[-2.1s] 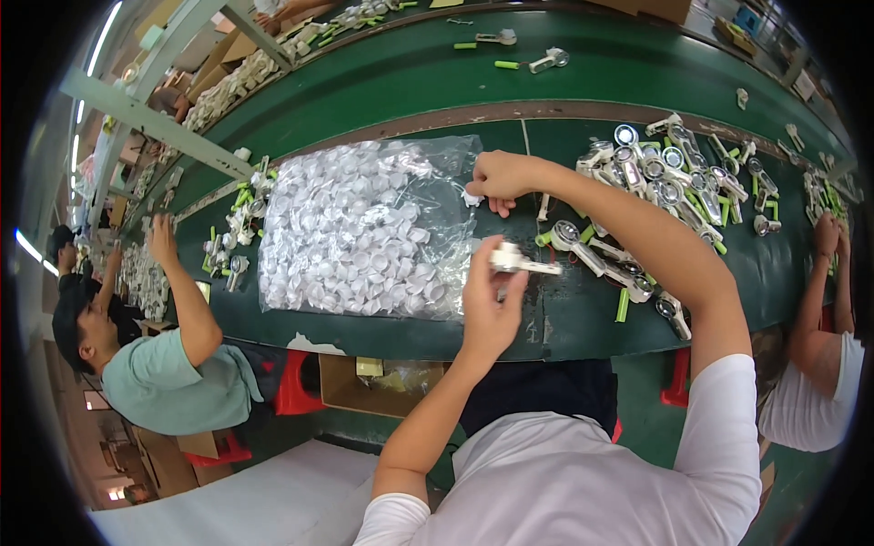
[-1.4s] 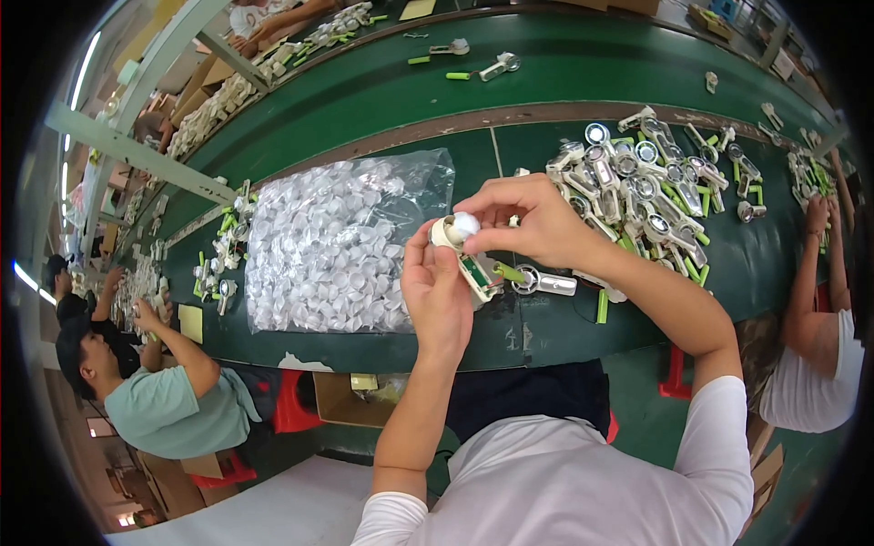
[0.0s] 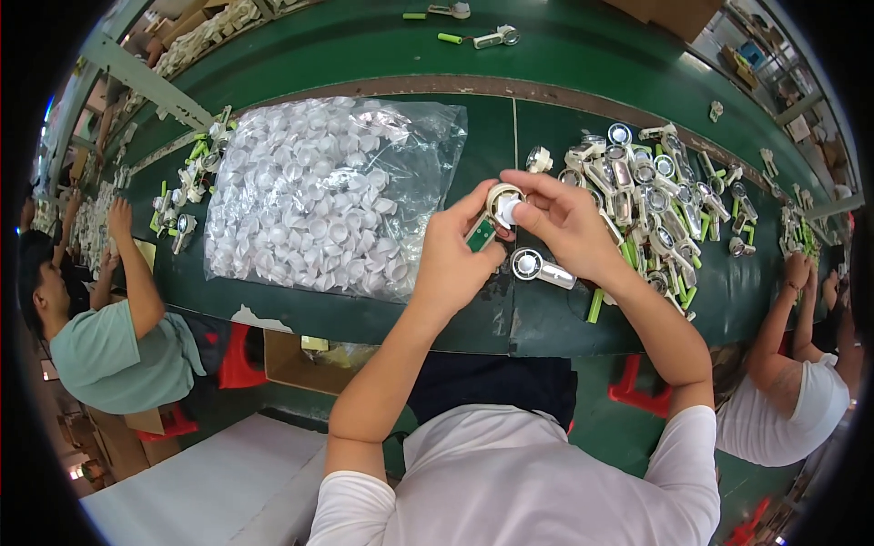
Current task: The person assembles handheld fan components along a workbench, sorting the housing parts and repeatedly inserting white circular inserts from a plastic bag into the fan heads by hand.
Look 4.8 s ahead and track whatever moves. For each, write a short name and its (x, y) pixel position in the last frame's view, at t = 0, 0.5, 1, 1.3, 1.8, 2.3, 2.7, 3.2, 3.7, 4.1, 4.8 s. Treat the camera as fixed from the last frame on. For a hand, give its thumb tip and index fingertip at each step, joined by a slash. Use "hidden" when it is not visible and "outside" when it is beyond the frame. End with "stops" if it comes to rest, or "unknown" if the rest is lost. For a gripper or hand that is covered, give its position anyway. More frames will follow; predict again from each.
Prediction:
white fan housing with green battery: (494, 214) (494, 217) (541, 6) stops
white fan housing with green battery: (542, 269) (542, 269) (542, 269) (536, 267) (526, 241) (521, 216) (521, 238) (522, 223) (535, 231) (502, 219) outside
white circular fan insert: hidden hidden hidden hidden (501, 176) (546, 192) (543, 223) (532, 213) (536, 239) (522, 216) hidden
left hand: (514, 238)/(502, 188) (527, 228)/(521, 194) (543, 292)/(538, 253) (498, 288)/(524, 257) (516, 228)/(499, 213) (500, 201)/(501, 170) (485, 213)/(492, 178) (498, 211)/(498, 197) (541, 258)/(520, 213) (524, 240)/(517, 199) (578, 289)/(587, 253)
right hand: (514, 210)/(503, 174) (522, 209)/(510, 188) (497, 134)/(493, 119) (405, 156)/(393, 128) (504, 190)/(495, 169) (550, 216)/(539, 180) (537, 250)/(537, 205) (531, 235)/(534, 200) (542, 250)/(530, 196) (531, 209)/(514, 189) (417, 211)/(400, 188)

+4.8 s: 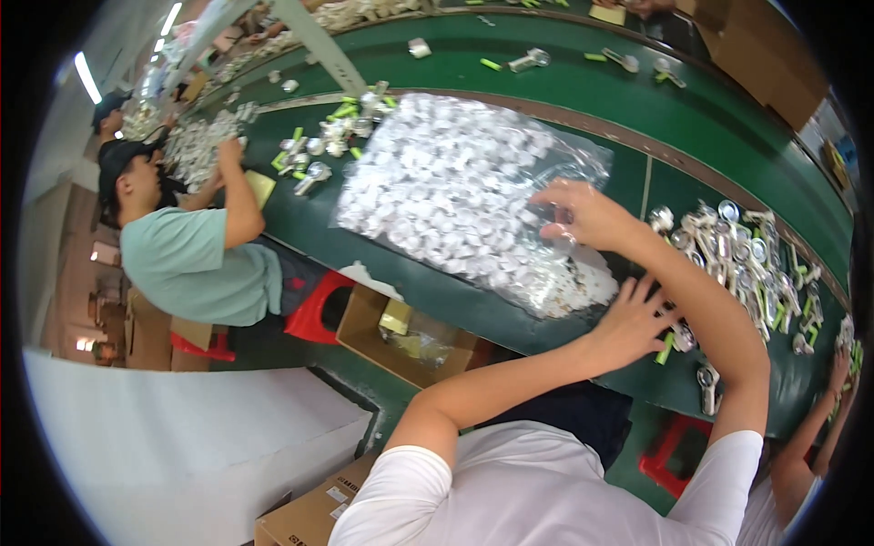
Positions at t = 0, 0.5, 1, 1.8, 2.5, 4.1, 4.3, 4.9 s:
white fan housing with green battery: hidden (617, 310) (615, 320) (586, 253) (600, 232) (670, 82) stops
white fan housing with green battery: hidden (651, 304) (651, 304) (651, 304) (651, 304) (617, 305) (622, 305) (647, 298)
white circular fan insert: hidden (592, 211) (609, 213) (610, 214) (615, 237) hidden hidden hidden
white circular fan insert: hidden hidden hidden hidden hidden (596, 216) (614, 215) (649, 217)
left hand: (662, 341)/(678, 310) (596, 306)/(613, 279) (603, 324)/(616, 303) (570, 232)/(594, 239) (597, 236)/(607, 233) (614, 335)/(633, 275) (612, 329)/(626, 279) (637, 306)/(641, 288)
right hand: (550, 231)/(540, 206) (590, 208)/(589, 199) (605, 224)/(599, 203) (610, 236)/(614, 208) (616, 257)/(620, 229) (589, 218)/(592, 219) (613, 205)/(614, 196) (650, 234)/(648, 204)

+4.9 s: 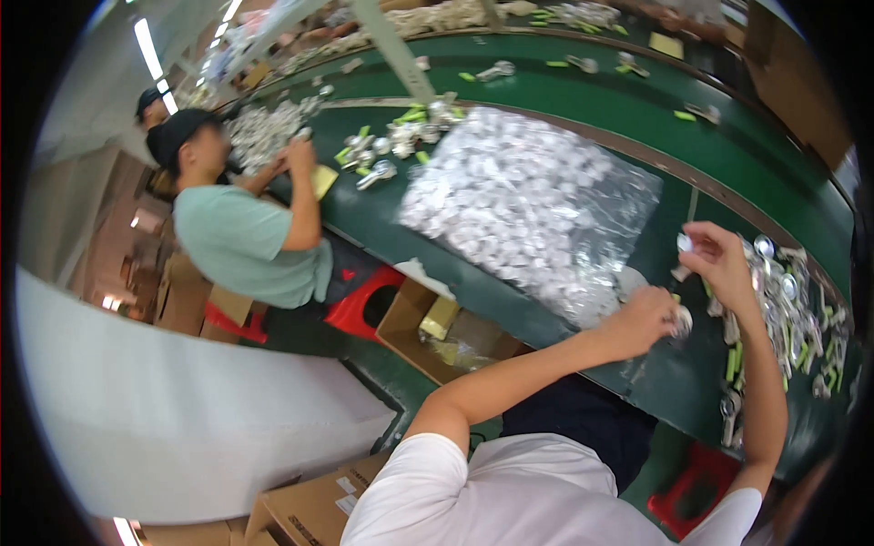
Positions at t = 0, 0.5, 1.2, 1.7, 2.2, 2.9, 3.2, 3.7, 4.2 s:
white fan housing with green battery: (677, 321) (654, 267) (667, 269) (673, 283) (668, 263) (709, 112) (709, 112) (709, 112) hidden
white fan housing with green battery: hidden hidden hidden hidden hidden hidden (680, 278) (671, 271) (661, 253)
white circular fan insert: (684, 243) (677, 269) (675, 278) (677, 291) (682, 252) hidden hidden hidden hidden
white circular fan insert: hidden hidden hidden hidden hidden hidden (605, 232) (657, 208) (667, 256)
left hand: (667, 329)/(672, 312) (642, 260)/(660, 254) (668, 281)/(672, 272) (678, 297)/(671, 275) (653, 289)/(653, 251) (668, 336)/(678, 319) (650, 318)/(647, 308) (663, 285)/(661, 261) (662, 273)/(663, 248)
right hand: (684, 259)/(685, 231) (672, 289)/(679, 256) (668, 303)/(680, 270) (678, 295)/(678, 266) (698, 239)/(693, 239) (566, 232)/(564, 219) (601, 229)/(609, 225) (652, 222)/(657, 204) (665, 275)/(668, 245)

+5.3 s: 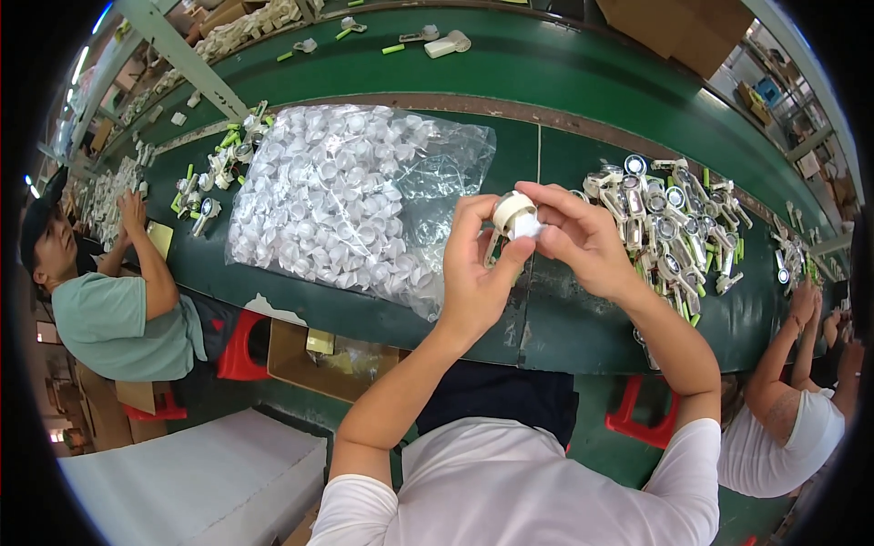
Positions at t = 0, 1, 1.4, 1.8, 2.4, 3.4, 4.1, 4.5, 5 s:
white fan housing with green battery: (508, 220) (355, 43) stops
white fan housing with green battery: hidden hidden hidden (550, 245) (549, 222) (541, 210) (530, 33) stops
white fan housing with green battery: hidden hidden hidden hidden hidden hidden (546, 204) (534, 249) (504, 247)
white circular fan insert: hidden hidden (435, 191) (498, 194) (497, 139) (538, 221) hidden hidden hidden
left hand: (533, 239)/(511, 208) (597, 335)/(613, 294) (603, 274)/(606, 239) (553, 272)/(548, 246) (538, 231)/(528, 213) (534, 227)/(523, 206) (543, 219)/(538, 201) (522, 259)/(530, 243) (504, 244)/(514, 237)
right hand: (532, 242)/(517, 195) (416, 161)/(405, 143) (442, 198)/(435, 188) (499, 198)/(496, 189) (507, 160)/(501, 138) (545, 229)/(530, 189) (508, 149)/(505, 139) (443, 158)/(435, 135) (480, 181)/(475, 156)

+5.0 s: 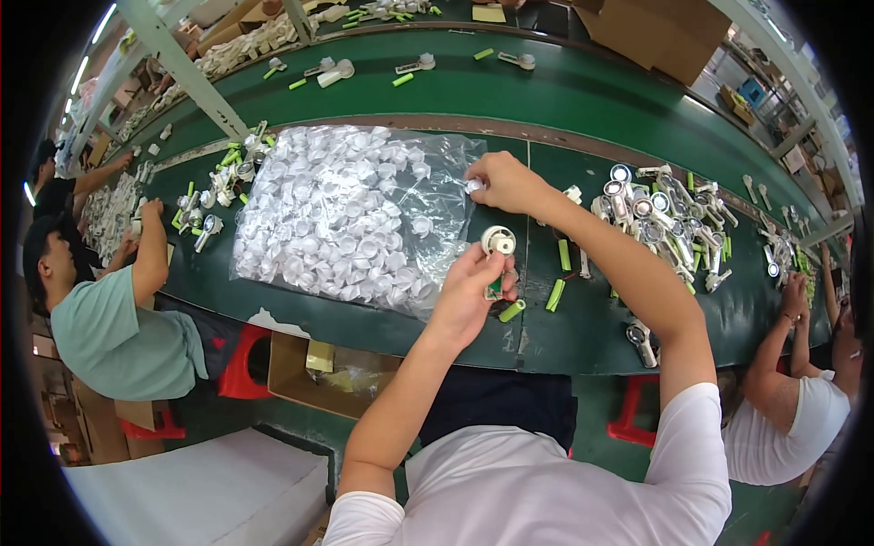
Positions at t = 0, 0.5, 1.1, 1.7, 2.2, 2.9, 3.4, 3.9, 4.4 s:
white fan housing with green battery: (497, 255) (480, 236) (494, 243) (536, 69) stops
white fan housing with green battery: hidden hidden hidden hidden hidden (492, 225) (508, 220) (501, 222) (515, 214)
white circular fan insert: (472, 186) (499, 230) (513, 244) hidden hidden hidden hidden hidden hidden
white circular fan insert: hidden hidden hidden hidden (446, 221) (492, 185) (518, 218) stops
left hand: (497, 256)/(506, 249) (503, 244)/(498, 227) (521, 254)/(502, 230) (574, 254)/(573, 223) (564, 219)/(561, 203) (501, 231)/(499, 230) (519, 233)/(518, 220) (518, 230)/(507, 211) (528, 231)/(510, 207)
right hand: (471, 199)/(466, 175) (507, 247)/(497, 219) (522, 245)/(501, 220) (460, 223)/(443, 202) (449, 233)/(450, 215) (496, 196)/(495, 182) (526, 233)/(522, 210) (530, 237)/(515, 205) (532, 205)/(529, 190)

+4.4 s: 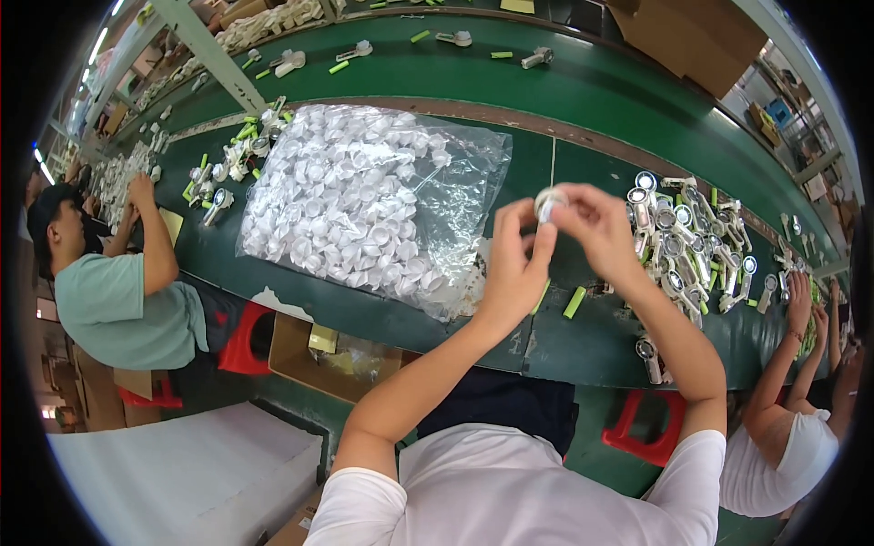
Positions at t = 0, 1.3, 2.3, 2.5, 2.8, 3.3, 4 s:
white fan housing with green battery: (546, 210) (558, 56) (558, 56) (558, 56) (558, 56) (558, 56) hidden
white fan housing with green battery: hidden (570, 280) (513, 225) (521, 229) (514, 238) (524, 236) (575, 140)
white circular fan insert: hidden (505, 184) (548, 214) (544, 227) (534, 242) (539, 244) hidden
left hand: (556, 230)/(540, 202) (546, 295)/(554, 275) (531, 242)/(530, 206) (539, 249)/(540, 210) (533, 260)/(526, 210) (548, 256)/(535, 226) (513, 231)/(477, 202)
right hand: (563, 204)/(560, 188) (505, 198)/(504, 178) (548, 235)/(551, 196) (547, 247)/(548, 213) (538, 261)/(535, 231) (557, 267)/(546, 223) (567, 153)/(568, 150)

